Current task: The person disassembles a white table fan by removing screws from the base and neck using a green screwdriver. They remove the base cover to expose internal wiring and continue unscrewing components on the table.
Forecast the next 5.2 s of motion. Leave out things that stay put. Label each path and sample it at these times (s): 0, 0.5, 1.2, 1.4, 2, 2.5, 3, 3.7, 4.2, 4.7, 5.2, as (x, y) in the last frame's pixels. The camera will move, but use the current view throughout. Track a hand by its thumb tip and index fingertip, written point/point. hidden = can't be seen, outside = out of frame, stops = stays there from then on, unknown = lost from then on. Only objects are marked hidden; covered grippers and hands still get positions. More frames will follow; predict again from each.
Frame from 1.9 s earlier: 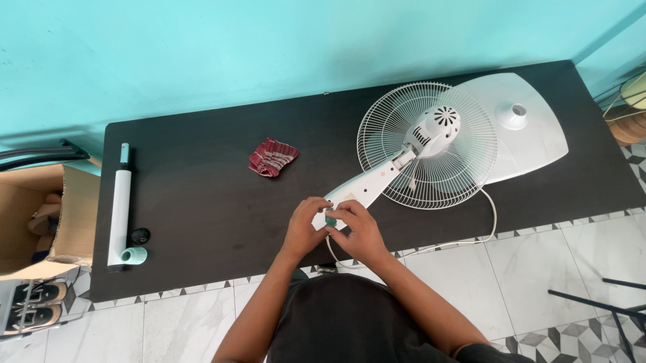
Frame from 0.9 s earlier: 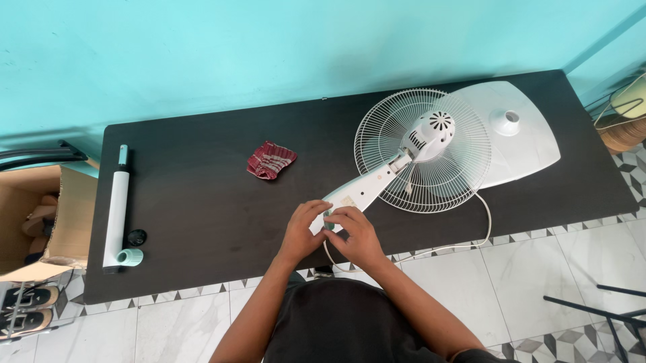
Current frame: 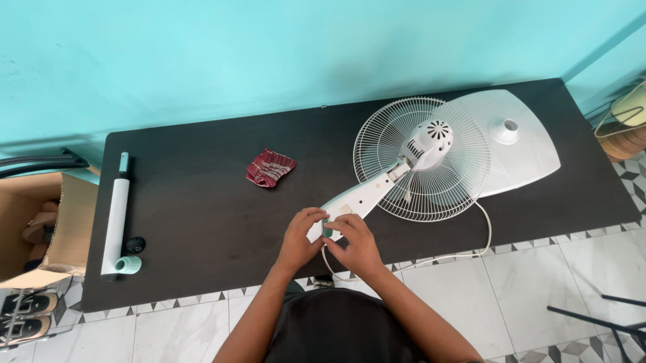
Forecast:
green-handled screwdriver: (327, 228) (326, 228) (329, 231) (327, 231) (326, 232) (326, 233) (326, 235) (325, 232) (326, 235) (330, 224) (365, 226)
left hand: (324, 238)/(326, 217) (324, 238)/(325, 215) (323, 235)/(324, 217) (326, 240)/(326, 219) (321, 235)/(326, 218) (321, 236)/(324, 219) (320, 237)/(325, 219) (322, 238)/(326, 218) (322, 236)/(326, 220) (312, 232)/(305, 212) (315, 238)/(306, 218)
right hand: (326, 241)/(326, 225) (324, 241)/(323, 226) (327, 243)/(324, 225) (324, 243)/(326, 227) (327, 242)/(322, 225) (327, 243)/(321, 226) (325, 246)/(321, 226) (322, 245)/(325, 228) (327, 244)/(321, 227) (334, 237)/(329, 221) (372, 233)/(373, 218)

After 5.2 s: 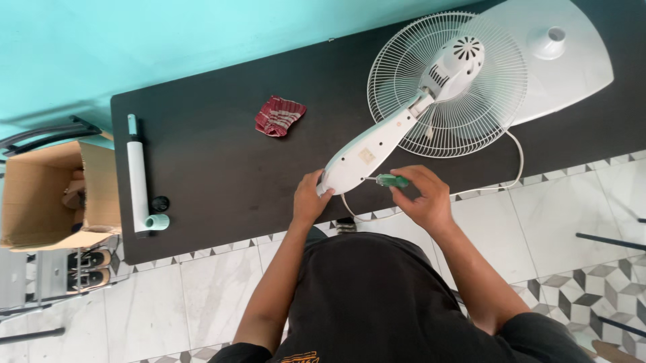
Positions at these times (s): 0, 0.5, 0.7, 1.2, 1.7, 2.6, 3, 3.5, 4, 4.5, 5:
green-handled screwdriver: (387, 180) (387, 190) (381, 189) (365, 197) (368, 189) (356, 194) (359, 203) (361, 207) (365, 208) (366, 211) (358, 213)
left hand: (332, 191)/(322, 171) (329, 186)/(320, 168) (329, 187)/(320, 168) (328, 186)/(319, 167) (326, 183)/(319, 164) (346, 202)/(347, 178) (353, 203)/(361, 188) (357, 207)/(364, 196) (357, 206)/(364, 193) (360, 210)/(369, 194) (360, 213)/(366, 202)
right hand: (393, 188)/(395, 172) (392, 199)/(396, 186) (385, 200)/(386, 187) (372, 219)/(361, 208) (368, 207)/(368, 191) (352, 210)/(358, 197) (354, 217)/(357, 200) (362, 222)/(361, 203) (363, 219)/(357, 201) (365, 221)/(363, 205) (361, 226)/(358, 212)

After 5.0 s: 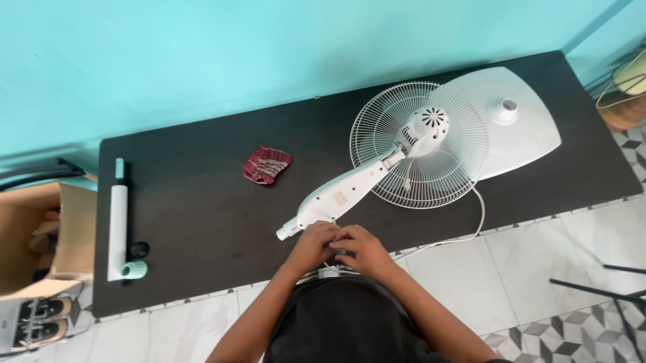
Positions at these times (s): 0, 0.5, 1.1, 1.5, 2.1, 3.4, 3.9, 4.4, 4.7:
green-handled screwdriver: (334, 246) (333, 244) (335, 240) (338, 242) (335, 243) (341, 232) (334, 234) stops
left hand: (336, 247)/(341, 235) (330, 246)/(336, 232) (332, 244)/(334, 229) (332, 244)/(339, 230) (334, 245)/(336, 232) (332, 238)/(343, 220) (329, 240)/(335, 223) stops
right hand: (338, 259)/(334, 245) (338, 256)/(331, 243) (335, 257)/(334, 238) (339, 256)/(336, 239) (337, 255)/(339, 237) (343, 243)/(344, 227) (330, 245)/(336, 230) (330, 248)/(330, 233) (328, 249)/(335, 236)

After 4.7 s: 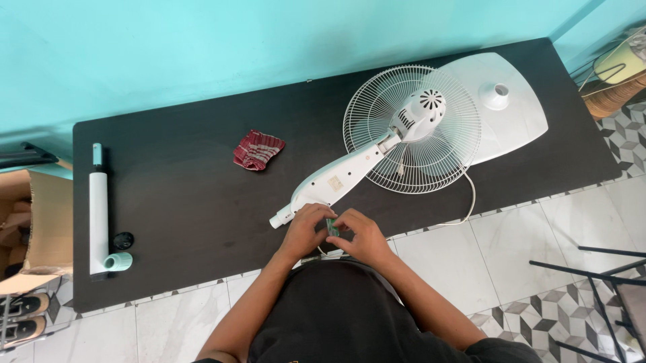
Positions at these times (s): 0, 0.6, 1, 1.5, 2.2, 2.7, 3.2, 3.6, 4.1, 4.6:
green-handled screwdriver: (332, 226) (333, 230) (336, 229) (343, 232) (344, 231) (344, 231) (344, 232) (345, 231) (343, 229) (336, 226)
right hand: (328, 240)/(335, 226) (333, 240)/(332, 224) (336, 240)/(335, 225) (339, 242)/(343, 227) (343, 244)/(351, 228) (340, 242)/(346, 226) (341, 243)/(342, 224) (344, 241)/(343, 227) (343, 239)/(341, 223) (337, 242)/(338, 219)

